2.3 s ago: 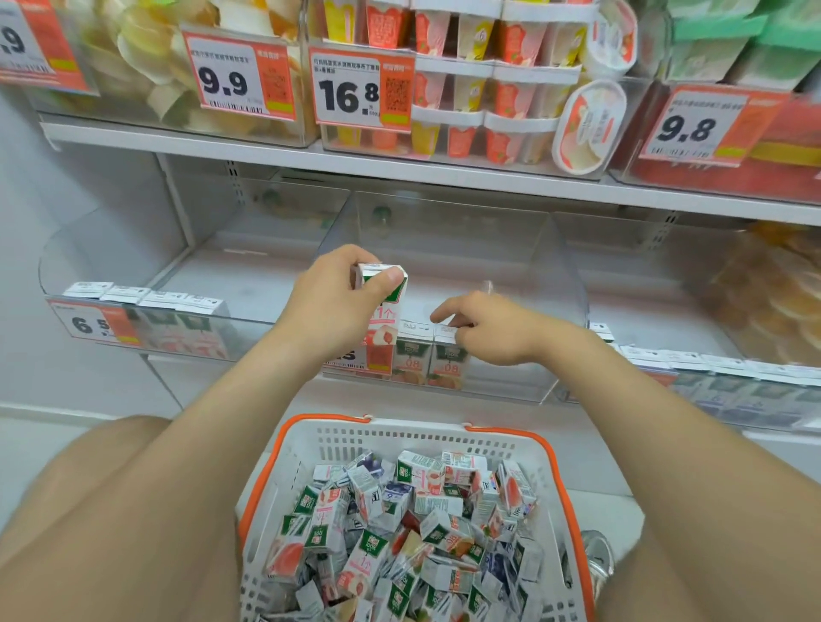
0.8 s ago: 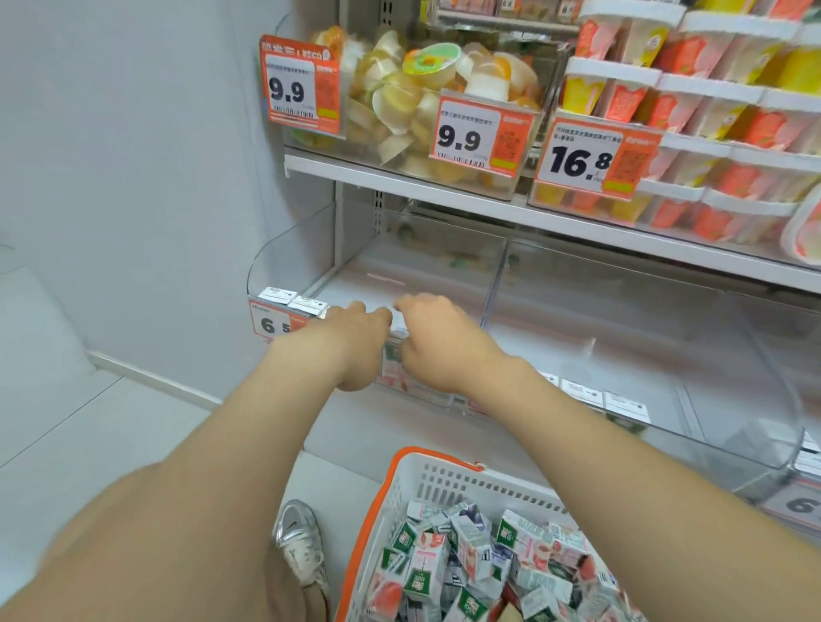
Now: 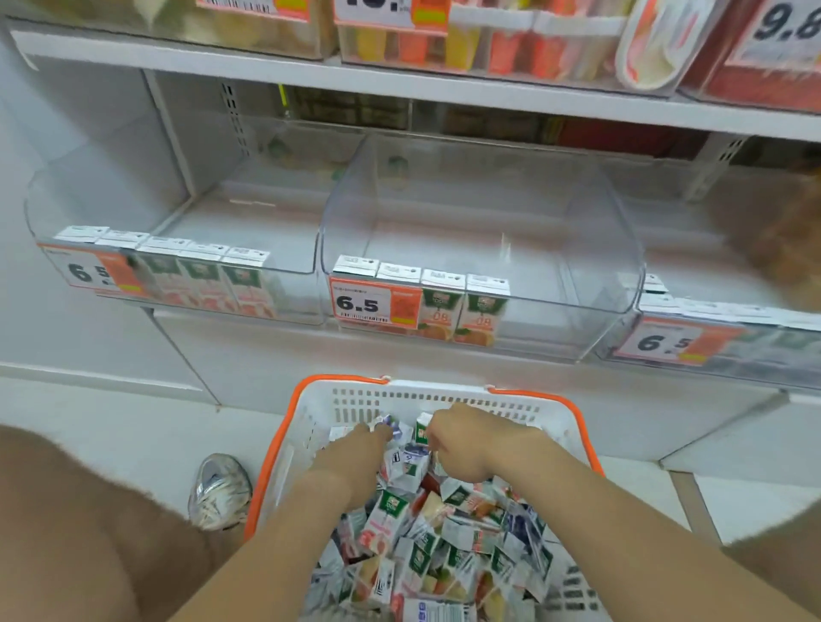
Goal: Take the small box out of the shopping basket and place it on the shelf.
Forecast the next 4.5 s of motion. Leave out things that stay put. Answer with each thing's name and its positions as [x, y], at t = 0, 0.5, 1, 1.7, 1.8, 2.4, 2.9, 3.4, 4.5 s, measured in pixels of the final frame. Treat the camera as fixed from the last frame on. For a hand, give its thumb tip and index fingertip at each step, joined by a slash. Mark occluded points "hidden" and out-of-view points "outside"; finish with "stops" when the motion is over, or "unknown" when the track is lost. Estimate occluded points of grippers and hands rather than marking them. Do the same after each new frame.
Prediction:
pink peach juice box: hidden [394, 445] [400, 452] [379, 309] [356, 285] [287, 235] [302, 282] [290, 288] [290, 288]
orange juice box: hidden hidden [449, 471] [445, 345] [432, 319] [379, 230] [406, 227] [533, 279] [529, 310]
left hand: [347, 473]/[385, 432] [402, 445]/[400, 418] [414, 415]/[406, 413] [382, 331]/[361, 301] [357, 288]/[346, 264] [280, 225]/[285, 193] [261, 258]/[297, 232] [428, 297]/[458, 262] [386, 477]/[391, 476]
right hand: [462, 445]/[459, 457] [481, 480]/[457, 464] [450, 456]/[445, 435] [446, 309]/[440, 287] [437, 283]/[428, 248] [388, 214]/[380, 175] [413, 208]/[397, 176] [532, 274]/[537, 250] [518, 480]/[519, 493]

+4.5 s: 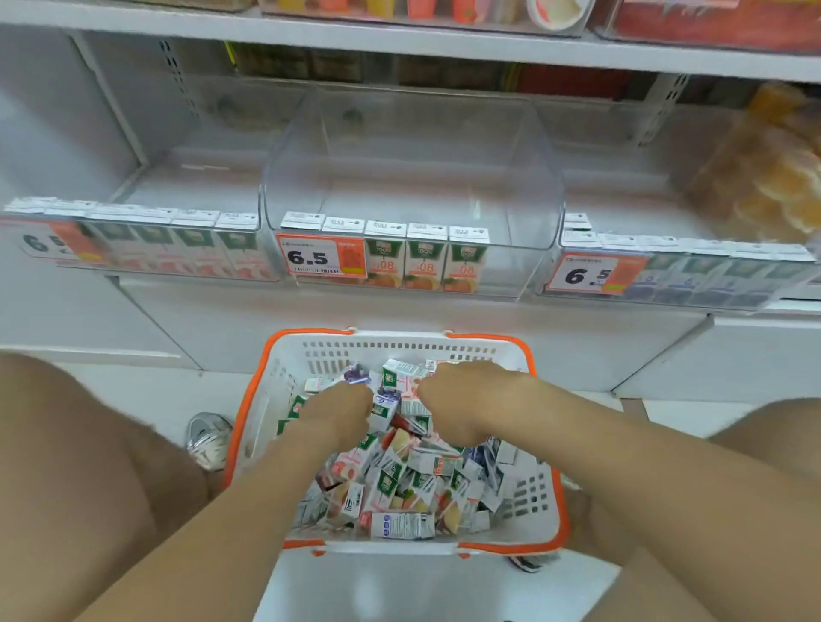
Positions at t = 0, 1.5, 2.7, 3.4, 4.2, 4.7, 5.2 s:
pink peach juice box: [403, 378] [389, 363] [92, 153] [49, 192] stops
purple grape juice box: [354, 378] [352, 363] [87, 330] [128, 283] [412, 167] [610, 154] [606, 221]
left hand: [353, 414]/[359, 414] [345, 352]/[339, 341] [119, 309]/[121, 281] [142, 255]/[130, 236] [372, 115]/[385, 153] [526, 194]/[540, 191] [544, 254]/[580, 227]
right hand: [459, 402]/[457, 411] [401, 370]/[410, 359] [90, 158]/[90, 129] [83, 109]/[60, 110] [399, 171]/[412, 164] [604, 128]/[610, 127] [631, 211]/[603, 215]

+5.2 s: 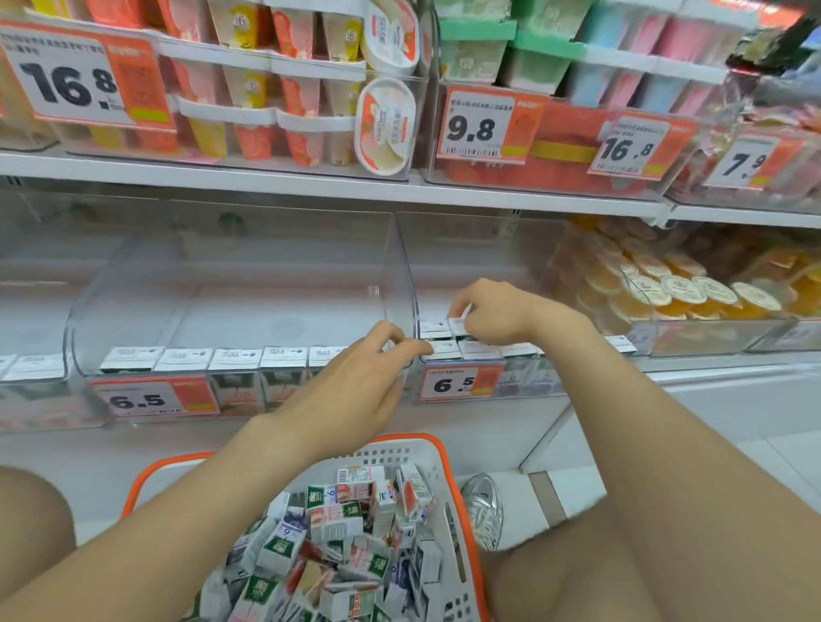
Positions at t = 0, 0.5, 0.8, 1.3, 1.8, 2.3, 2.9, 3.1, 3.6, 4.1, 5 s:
orange juice box: hidden hidden hidden hidden outside [202, 553] [181, 385] [212, 335] [293, 383] [372, 319] [387, 365]
purple grape juice box: outside outside outside outside outside [279, 448] [308, 346] [315, 334] [354, 311] [464, 258] [500, 330]
left hand: [402, 375]/[433, 345] [356, 383]/[366, 373] [286, 543]/[293, 540] outside outside [216, 502]/[195, 514] [170, 342]/[173, 375] [187, 326]/[156, 336] [308, 367]/[325, 313] [369, 321]/[380, 279] [376, 374]/[393, 335]
right hand: [482, 321]/[463, 320] [422, 313]/[411, 303] [345, 541]/[353, 557] outside [285, 616]/[320, 614] [271, 405]/[290, 440] [273, 350]/[280, 327] [250, 296]/[279, 319] [305, 345]/[323, 307] [462, 247]/[457, 207] [516, 326]/[484, 320]

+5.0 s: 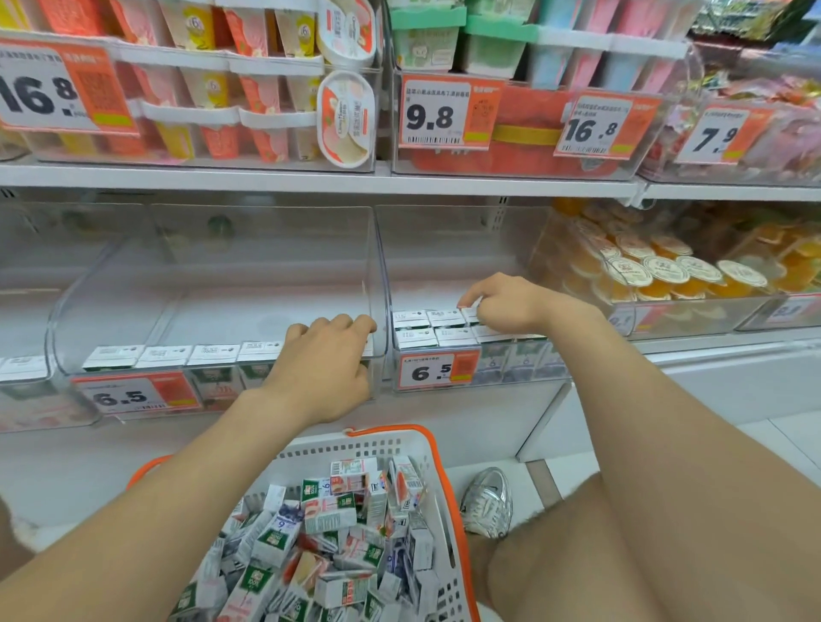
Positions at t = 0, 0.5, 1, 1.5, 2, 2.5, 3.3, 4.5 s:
orange juice box: [364, 355] [334, 374] stops
purple blueberry juice box: [276, 539] [276, 539] [276, 539] [282, 532] [268, 507] [218, 506] [199, 422] [152, 351]
orange juice box: hidden hidden hidden hidden [343, 515] [300, 458] [253, 373] hidden
left hand: [352, 364]/[370, 326] [316, 483]/[322, 489] [247, 586]/[267, 523] [286, 548]/[268, 525] [245, 481]/[246, 500] [220, 477]/[200, 482] [187, 381]/[208, 369] [142, 319]/[158, 292]
right hand: [491, 312]/[463, 308] [382, 467]/[385, 473] [385, 567]/[379, 580] [381, 612]/[376, 594] [322, 546]/[341, 508] [303, 481]/[294, 446] [220, 331]/[248, 314] [146, 314]/[123, 300]

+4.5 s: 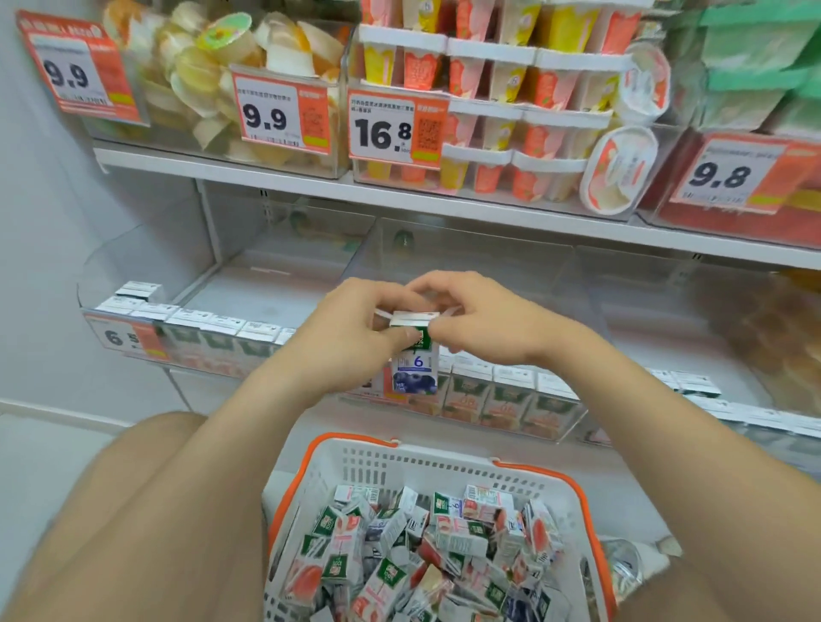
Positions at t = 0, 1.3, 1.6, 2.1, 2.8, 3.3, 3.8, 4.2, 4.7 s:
purple blueberry juice box: [414, 353] [738, 395] stops
pink peach juice box: [381, 587] hidden hidden hidden hidden [422, 535] [433, 490] [404, 427] [343, 310]
orange juice box: hidden hidden hidden hidden [431, 592] [470, 578] [469, 520] [473, 442] [434, 316]
left hand: [417, 325]/[432, 304] [655, 419]/[649, 382] [625, 416]/[633, 405] [427, 559]/[428, 571] outside/[388, 565] [428, 556]/[417, 520] [464, 492]/[461, 479] [430, 426]/[396, 401] [387, 275]/[337, 293]
right hand: [426, 322]/[399, 305] [764, 387]/[742, 391] [729, 397]/[710, 418] [524, 579]/[535, 595] outside/[434, 597] [486, 558]/[476, 522] [482, 482]/[465, 463] [489, 418]/[471, 386] [441, 316]/[435, 282]

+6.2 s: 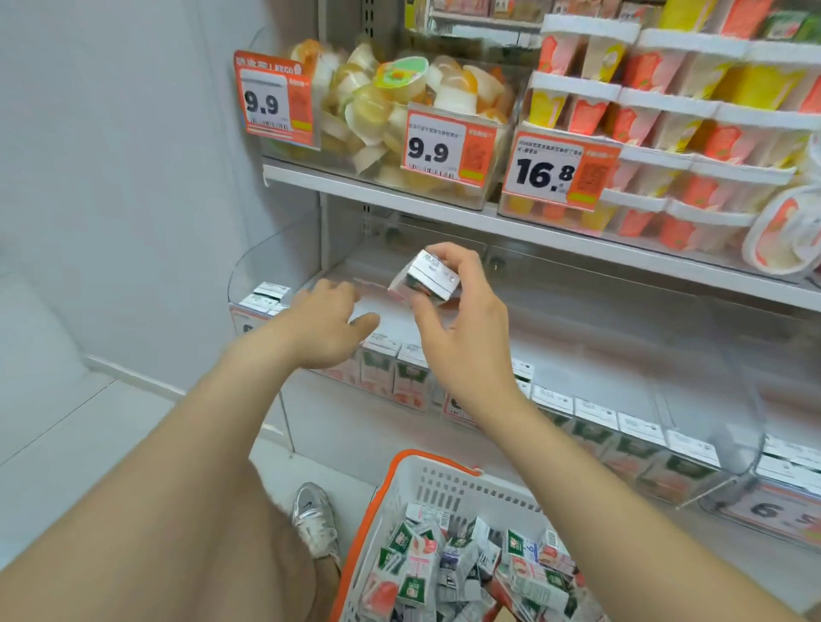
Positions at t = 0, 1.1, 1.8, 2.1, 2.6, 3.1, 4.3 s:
pink peach juice box: [428, 280] [297, 303] stops
pink peach juice box: [417, 571] [417, 571] [417, 571] [417, 571] [426, 573] [436, 574] [485, 525]
pink peach juice box: outside outside outside outside outside outside [531, 550]
left hand: [377, 313]/[359, 296] [293, 328]/[258, 303] [355, 390]/[350, 366] [447, 561]/[439, 527] [409, 601]/[427, 545] [451, 615]/[433, 539] [539, 499]/[495, 507]
right hand: [415, 296]/[425, 259] [298, 283]/[290, 300] [384, 354]/[368, 365] [509, 535]/[523, 555] [528, 617]/outside outside [520, 535]/[513, 490]

